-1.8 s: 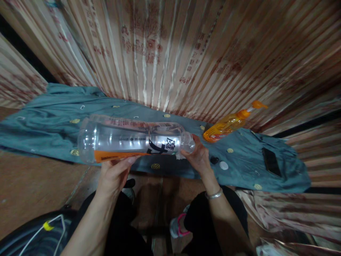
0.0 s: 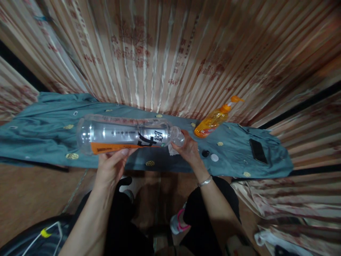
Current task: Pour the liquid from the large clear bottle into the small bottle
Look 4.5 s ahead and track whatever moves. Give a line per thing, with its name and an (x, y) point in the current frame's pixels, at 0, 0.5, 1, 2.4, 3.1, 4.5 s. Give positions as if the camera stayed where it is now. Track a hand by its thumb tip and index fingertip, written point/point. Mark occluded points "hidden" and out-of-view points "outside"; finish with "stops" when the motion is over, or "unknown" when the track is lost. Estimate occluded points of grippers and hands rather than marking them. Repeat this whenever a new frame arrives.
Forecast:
left hand: (131, 147)/(120, 141) (134, 144)/(121, 132) (134, 144)/(122, 138) (138, 145)/(130, 142) (138, 146)/(130, 137) (138, 145)/(130, 138)

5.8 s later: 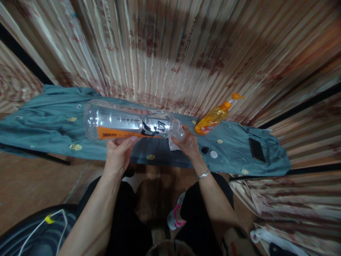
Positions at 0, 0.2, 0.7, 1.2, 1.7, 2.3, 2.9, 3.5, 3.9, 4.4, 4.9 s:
left hand: (141, 135)/(131, 126) (142, 136)/(132, 127) (141, 136)/(130, 128) (141, 136)/(130, 127) (140, 136)/(131, 128) (142, 137)/(133, 127) (135, 132)/(128, 131) (139, 132)/(130, 129) (143, 134)/(127, 123) (142, 135)/(128, 120) (144, 136)/(131, 124)

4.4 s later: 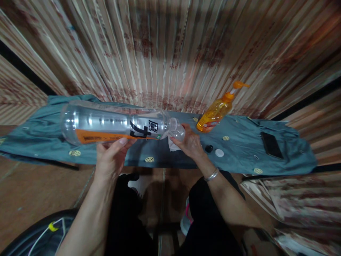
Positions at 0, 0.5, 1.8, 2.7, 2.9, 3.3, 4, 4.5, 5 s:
left hand: (130, 137)/(116, 122) (131, 138)/(119, 126) (132, 138)/(118, 123) (132, 138)/(117, 123) (132, 138)/(117, 121) (132, 139)/(118, 122) (132, 139)/(118, 126) (131, 139)/(118, 130) (131, 140)/(119, 129)

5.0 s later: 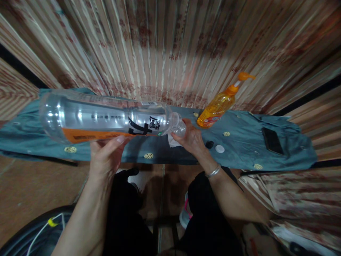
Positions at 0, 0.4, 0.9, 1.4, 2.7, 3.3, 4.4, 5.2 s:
left hand: (128, 136)/(115, 125) (129, 136)/(115, 129) (130, 135)/(115, 128) (130, 135)/(114, 133) (130, 136)/(113, 121) (129, 137)/(112, 132) (129, 137)/(111, 123) (129, 137)/(110, 126)

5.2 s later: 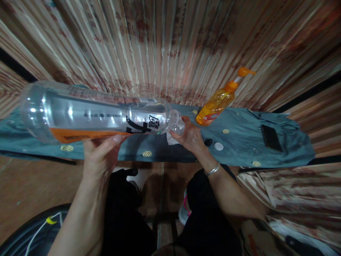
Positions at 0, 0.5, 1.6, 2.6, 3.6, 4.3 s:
left hand: (125, 136)/(105, 125) (126, 134)/(104, 118) (126, 134)/(101, 113) (124, 135)/(94, 108) (126, 134)/(93, 103) (125, 135)/(89, 101)

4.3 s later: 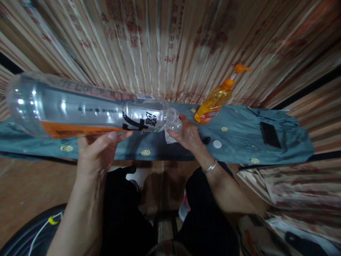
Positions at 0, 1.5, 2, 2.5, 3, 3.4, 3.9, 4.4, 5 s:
large clear bottle with orange and silver label: (91, 110) (91, 107) (92, 107) (92, 108) (90, 108) (89, 107) (86, 105) stops
left hand: (120, 133)/(84, 100) (121, 129)/(100, 104) (122, 129)/(104, 107) (121, 130)/(103, 106) (122, 130)/(105, 113) (122, 129)/(101, 114) (124, 130)/(100, 111) (124, 129)/(97, 106) (123, 129)/(98, 106)

